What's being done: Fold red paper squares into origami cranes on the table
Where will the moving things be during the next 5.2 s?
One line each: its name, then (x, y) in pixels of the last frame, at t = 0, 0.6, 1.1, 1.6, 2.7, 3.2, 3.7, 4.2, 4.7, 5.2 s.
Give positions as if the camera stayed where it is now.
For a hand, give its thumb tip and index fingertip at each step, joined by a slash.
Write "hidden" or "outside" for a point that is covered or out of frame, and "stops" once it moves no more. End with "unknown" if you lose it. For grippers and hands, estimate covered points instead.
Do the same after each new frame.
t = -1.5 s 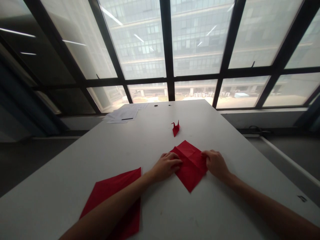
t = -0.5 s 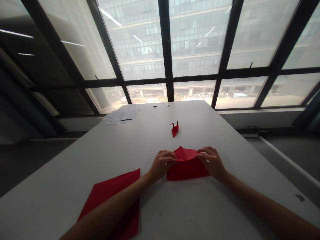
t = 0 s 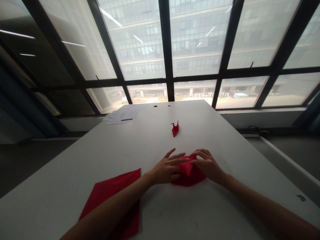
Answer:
creased red origami paper: (189, 170) (182, 155) (186, 156) (186, 157) (186, 170) (185, 171) (184, 169) (186, 175) (186, 174) (190, 169)
left hand: (181, 175)/(183, 175) (176, 158)/(179, 157) (178, 159)/(180, 159) (177, 157)/(178, 158) (181, 164)/(177, 160) (178, 160)/(179, 153) (178, 160)/(180, 153) (186, 169)/(185, 168) (179, 156)/(180, 167) (188, 177)/(194, 165)
right hand: (194, 162)/(190, 165) (191, 157)/(191, 152) (194, 159)/(191, 154) (194, 158)/(192, 153) (189, 168)/(190, 148) (193, 167)/(187, 152) (196, 158)/(187, 151) (191, 160)/(188, 163) (191, 163)/(190, 158) (195, 162)/(188, 155)

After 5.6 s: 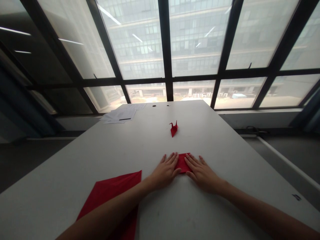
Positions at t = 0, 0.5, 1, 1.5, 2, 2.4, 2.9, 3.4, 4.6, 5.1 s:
left hand: (180, 169)/(181, 155) (182, 174)/(185, 158) (171, 157)/(175, 152) (175, 164)/(179, 158) (182, 174)/(181, 159) (181, 175)/(182, 164) (182, 173)/(181, 168) (177, 166)/(181, 163) (182, 171)/(186, 167) (181, 167)/(180, 154)
right hand: (186, 173)/(183, 159) (193, 162)/(191, 153) (189, 170)/(184, 159) (188, 170)/(184, 169) (188, 173)/(183, 170) (187, 174)/(183, 165) (191, 163)/(188, 164) (192, 164)/(187, 161) (190, 168)/(188, 168) (190, 170)/(182, 166)

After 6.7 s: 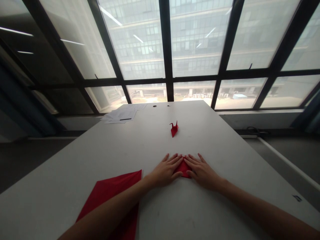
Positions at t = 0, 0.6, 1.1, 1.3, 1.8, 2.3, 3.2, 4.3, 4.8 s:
creased red origami paper: (184, 167) (185, 164) (185, 162) stops
left hand: (183, 174)/(185, 158) (183, 173)/(184, 156) (184, 178)/(187, 161) (184, 178)/(186, 160) (182, 169)/(178, 154) (182, 171)/(184, 167) (180, 167)/(182, 169) (182, 176)/(189, 164) (177, 168)/(175, 154)
right hand: (188, 172)/(183, 159) (189, 169)/(187, 155) (190, 167)/(189, 155) (194, 164)/(190, 153) (191, 167)/(188, 156) (194, 167)/(186, 158) (188, 172)/(186, 170) (189, 170)/(185, 167) (190, 169)/(185, 165)

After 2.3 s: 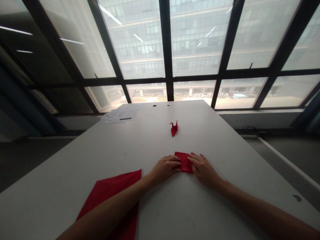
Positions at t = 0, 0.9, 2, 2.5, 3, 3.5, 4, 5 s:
left hand: (182, 170)/(183, 166) (180, 167)/(182, 169) (182, 176)/(189, 164) (177, 167)/(175, 154) (181, 175)/(187, 162) (181, 171)/(185, 160) (180, 168)/(181, 156) (178, 165)/(180, 156)
right hand: (194, 166)/(186, 158) (188, 172)/(186, 169) (189, 170)/(185, 167) (190, 169)/(185, 164) (189, 173)/(184, 162) (189, 172)/(184, 172) (189, 171)/(183, 166) (188, 173)/(184, 167)

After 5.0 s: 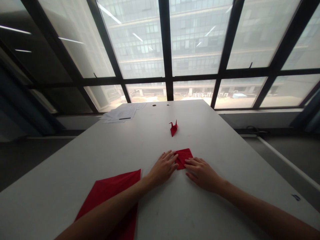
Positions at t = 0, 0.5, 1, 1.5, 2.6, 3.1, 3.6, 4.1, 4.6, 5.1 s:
creased red origami paper: (183, 159) (184, 162) (184, 162) (184, 162) (185, 167) (185, 168) (183, 167) (183, 168) (183, 171) (183, 171)
left hand: (177, 165)/(179, 156) (179, 168)/(182, 156) (179, 168)/(182, 159) (178, 168)/(182, 158) (179, 171)/(182, 163) (180, 173)/(183, 163) (180, 173)/(184, 162) (180, 172)/(185, 164) (177, 174)/(186, 167) (177, 175)/(187, 170)
right hand: (188, 173)/(183, 167) (187, 178)/(182, 174) (187, 178)/(180, 173) (185, 182)/(178, 172) (194, 161)/(192, 160) (193, 163)/(190, 163) (187, 173)/(184, 173) (187, 173)/(181, 166) (188, 169)/(183, 166) (188, 169)/(184, 165)

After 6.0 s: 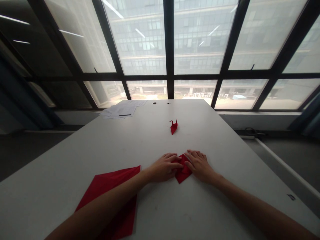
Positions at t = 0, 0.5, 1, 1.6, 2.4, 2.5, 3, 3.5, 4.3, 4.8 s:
left hand: (176, 172)/(186, 168) (177, 172)/(186, 170) (178, 175)/(184, 175) (178, 177)/(188, 173) (180, 177)/(186, 172) stops
right hand: (187, 162)/(184, 155) (188, 168)/(184, 158) (186, 171)/(184, 157) (189, 166)/(184, 165) (188, 167)/(181, 161) (187, 167)/(181, 162) (184, 174)/(179, 159) (186, 168)/(184, 154) (189, 163)/(186, 155) (190, 161)/(189, 151)

